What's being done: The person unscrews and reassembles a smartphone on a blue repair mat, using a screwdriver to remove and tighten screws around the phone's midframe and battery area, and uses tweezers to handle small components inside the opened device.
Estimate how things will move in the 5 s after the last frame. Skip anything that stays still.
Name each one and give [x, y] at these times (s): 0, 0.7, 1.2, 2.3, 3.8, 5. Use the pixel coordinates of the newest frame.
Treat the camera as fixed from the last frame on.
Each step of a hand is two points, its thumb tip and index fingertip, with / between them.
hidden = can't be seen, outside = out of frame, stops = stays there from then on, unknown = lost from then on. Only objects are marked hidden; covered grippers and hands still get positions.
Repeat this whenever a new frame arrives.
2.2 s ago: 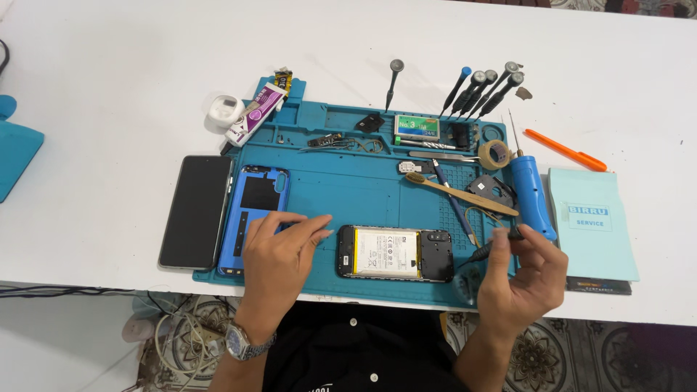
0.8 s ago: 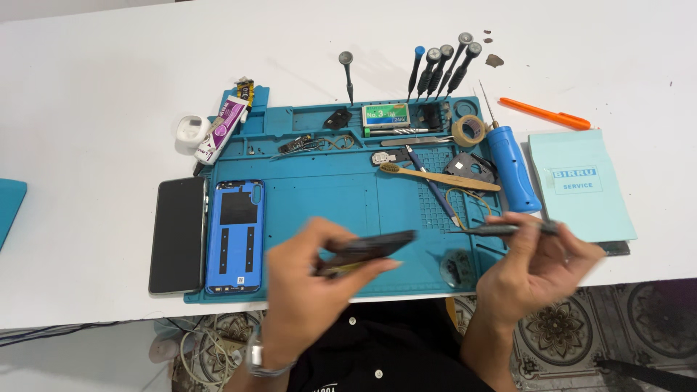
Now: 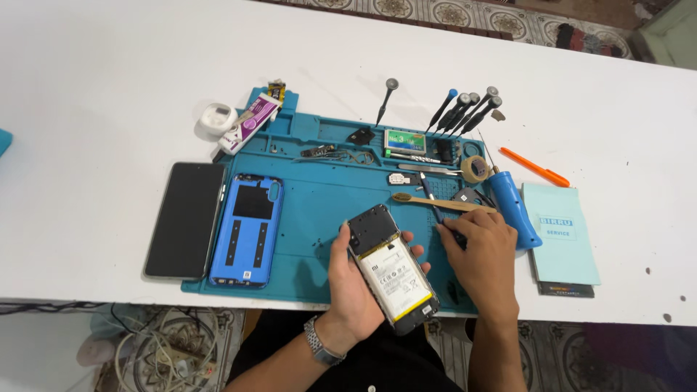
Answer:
opened smartphone with exposed battery: [390, 268] [381, 264] [376, 264] [384, 272] [384, 272] [381, 279]
blue metal pry tool: [433, 205] [466, 196] [450, 201] [464, 239] [463, 245] [473, 234]
bamboo toothbrush: [444, 204] [459, 211] [465, 163] [432, 191] stops
left hand: [340, 227]/[396, 229] [322, 226]/[378, 209] [320, 223]/[377, 207] [330, 226]/[394, 219] [339, 222]/[399, 222] [337, 222]/[404, 228]
right hand: [441, 227]/[447, 222] [458, 217]/[451, 218] [450, 212]/[449, 218] [434, 233]/[449, 231] [427, 232]/[448, 229] [443, 232]/[460, 227]

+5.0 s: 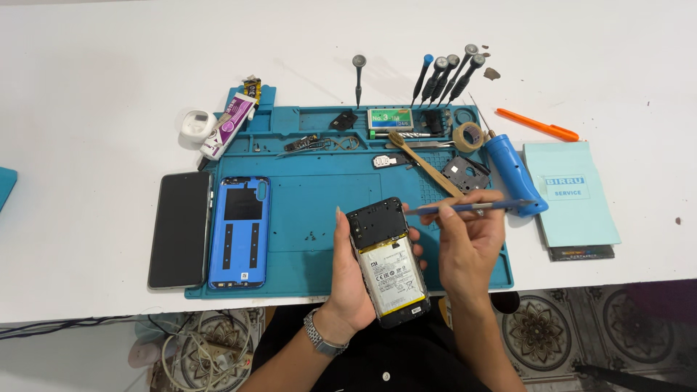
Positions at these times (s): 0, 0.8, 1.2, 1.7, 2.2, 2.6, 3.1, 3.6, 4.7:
opened smartphone with exposed battery: [388, 262] [387, 266] [387, 266] [389, 267] [397, 276] [400, 279] [402, 283] [401, 285] [388, 270]
blue metal pry tool: [470, 207] [474, 218] [472, 208] [475, 208] [496, 208] [505, 202] [492, 189] [478, 185] [446, 300]
left hand: [335, 211]/[405, 209] [334, 216]/[406, 214] [335, 217]/[407, 217] [339, 215]/[412, 224] [356, 224]/[426, 234] [363, 233]/[428, 244] [370, 239]/[432, 249] [368, 239]/[432, 248] [342, 217]/[411, 216]
right hand: [446, 207]/[464, 200] [444, 213]/[465, 209] [447, 207]/[464, 201] [455, 209]/[467, 201] [481, 208]/[474, 204] [486, 207]/[474, 204] [480, 196]/[465, 201] [474, 189]/[456, 195] [417, 276]/[416, 268]

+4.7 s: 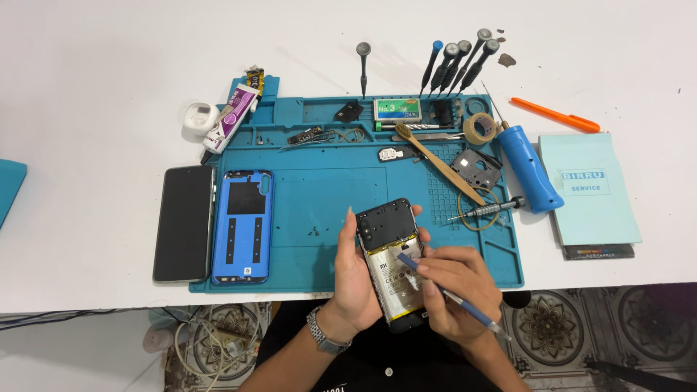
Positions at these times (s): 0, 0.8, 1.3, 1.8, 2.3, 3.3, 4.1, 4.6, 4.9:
dark precision screwdriver: [489, 209] [485, 214] [444, 243] [438, 251] [440, 252] [435, 251] [437, 252] [418, 250] [424, 247]
blue metal pry tool: [453, 297] [483, 287] [502, 280] [501, 292] [497, 289] [477, 294] [467, 296] [461, 299] [460, 281]
left hand: [348, 211]/[418, 211] [352, 209]/[424, 210] [351, 207]/[421, 206] [353, 207]/[420, 206] [354, 210]/[420, 205] [360, 213]/[429, 214] stops
right hand: [424, 272]/[423, 264] [489, 223]/[499, 203] [446, 257]/[450, 242] [446, 252]/[444, 240] [445, 250]/[446, 239] [428, 267]/[430, 240] [436, 273]/[442, 218] [439, 276]/[424, 251] [423, 257]/[439, 242]

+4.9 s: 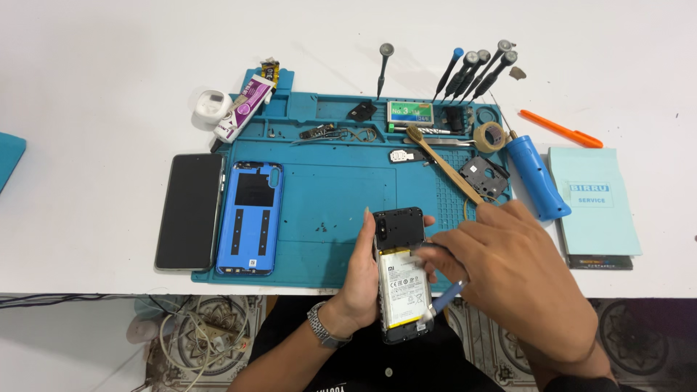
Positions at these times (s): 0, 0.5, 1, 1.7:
blue metal pry tool: [461, 285] [452, 282] [455, 287] [468, 304]
left hand: [363, 210]/[431, 223] [362, 211]/[429, 230] [367, 213]/[432, 242] [369, 217]/[433, 236]
right hand: [425, 259]/[441, 246] [415, 278]/[408, 238] [443, 271]/[437, 231] [431, 284]/[432, 228]

